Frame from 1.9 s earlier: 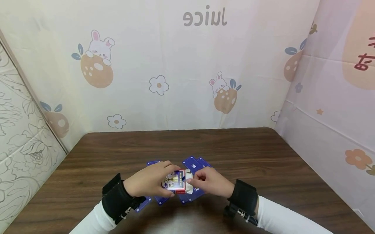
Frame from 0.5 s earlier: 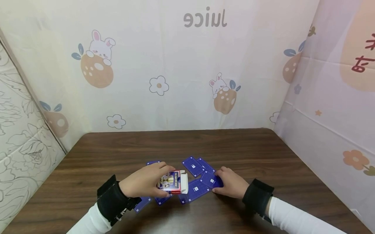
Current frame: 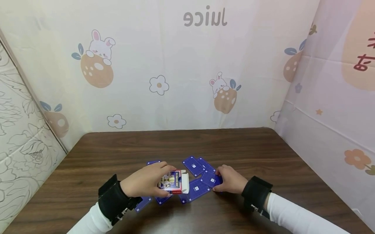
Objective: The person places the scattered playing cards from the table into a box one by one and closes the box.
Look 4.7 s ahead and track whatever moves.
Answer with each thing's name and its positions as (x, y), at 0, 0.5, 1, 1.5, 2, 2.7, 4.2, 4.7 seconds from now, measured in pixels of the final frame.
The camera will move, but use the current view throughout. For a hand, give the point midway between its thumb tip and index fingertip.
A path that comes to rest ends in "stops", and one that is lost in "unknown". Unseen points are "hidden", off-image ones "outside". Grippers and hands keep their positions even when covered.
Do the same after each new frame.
blue-backed playing card: (212, 179) (212, 175) (204, 171) (198, 174) (196, 180) (193, 183) (190, 183) (188, 182)
left hand: (179, 185) (178, 183) (179, 183) (180, 181) (181, 182) (186, 187) (185, 187) (184, 186)
right hand: (221, 184) (221, 178) (213, 175) (207, 178) (204, 184) (199, 184) (198, 186) (201, 183)

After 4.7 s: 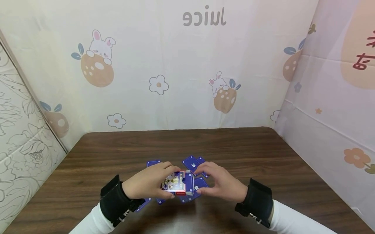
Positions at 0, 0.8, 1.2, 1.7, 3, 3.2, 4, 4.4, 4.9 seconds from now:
playing card box: (175, 183) (176, 183) (176, 182) (172, 182) (173, 179) (172, 179) (173, 173) stops
blue-backed playing card: (192, 164) (192, 164) (192, 164) (192, 164) (192, 165) (192, 165) (194, 164) (196, 160) (200, 156)
left hand: (184, 186) (184, 186) (183, 185) (179, 184) (180, 182) (180, 182) (180, 172) stops
right hand: (201, 183) (194, 190) (196, 187) (210, 172) (203, 172) (204, 172) (204, 171) (207, 165) (215, 161)

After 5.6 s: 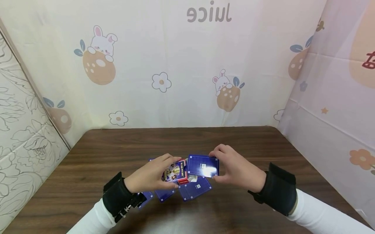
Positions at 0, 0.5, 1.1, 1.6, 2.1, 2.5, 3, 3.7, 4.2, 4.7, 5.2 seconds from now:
blue-backed playing card: (203, 166) (200, 172) (198, 174) (196, 173) (196, 172) (196, 172) hidden hidden hidden hidden hidden
left hand: (185, 174) (187, 175) (191, 177) (191, 177) (191, 176) (192, 176) (191, 175) stops
right hand: (217, 169) (212, 175) (204, 177) (201, 175) (207, 175) (204, 176) (201, 176) (213, 164) (217, 172) stops

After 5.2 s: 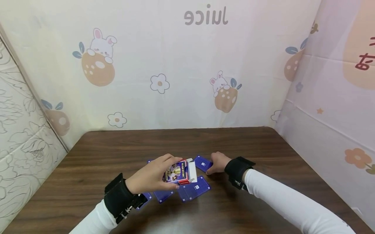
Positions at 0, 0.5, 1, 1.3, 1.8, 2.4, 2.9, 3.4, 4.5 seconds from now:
blue-backed playing card: (203, 164) (201, 163) (201, 160) (199, 156) (201, 153) (201, 165) (201, 168) (199, 172) (193, 170)
right hand: (216, 171) (215, 169) (215, 165) (214, 163) (217, 157) (215, 166) (214, 171) (212, 174) (199, 171)

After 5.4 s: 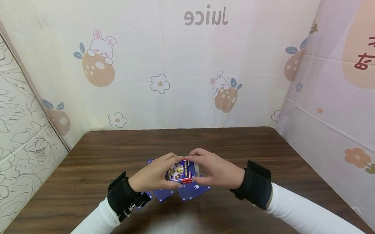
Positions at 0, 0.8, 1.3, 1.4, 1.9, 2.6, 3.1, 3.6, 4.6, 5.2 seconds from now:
playing card box: (180, 172) (173, 169) (170, 171) (171, 172) (172, 171) (172, 170) (174, 171) (175, 171) stops
blue-backed playing card: (196, 189) (196, 189) (196, 189) (196, 189) (194, 185) (203, 163) (204, 154) (199, 163) (198, 166) (193, 165)
left hand: (190, 173) (182, 171) (179, 173) (179, 173) (181, 173) (180, 172) (183, 173) (183, 173) (185, 173) (188, 171)
right hand: (194, 172) (202, 165) (206, 188) (206, 188) (205, 186) (214, 166) (217, 157) (214, 166) (209, 169) (200, 167)

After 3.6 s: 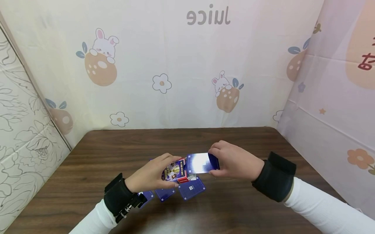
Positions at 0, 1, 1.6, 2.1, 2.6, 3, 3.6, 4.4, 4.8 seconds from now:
blue-backed playing card: (202, 163) (201, 166) (196, 164) (195, 163) (193, 164) hidden hidden hidden hidden
left hand: (185, 173) (187, 172) (190, 171) (191, 170) (192, 170) (193, 169) (190, 168) (183, 168) (184, 168)
right hand: (216, 166) (211, 169) (203, 167) (198, 167) (195, 168) (193, 167) (201, 163) (199, 187) (196, 188)

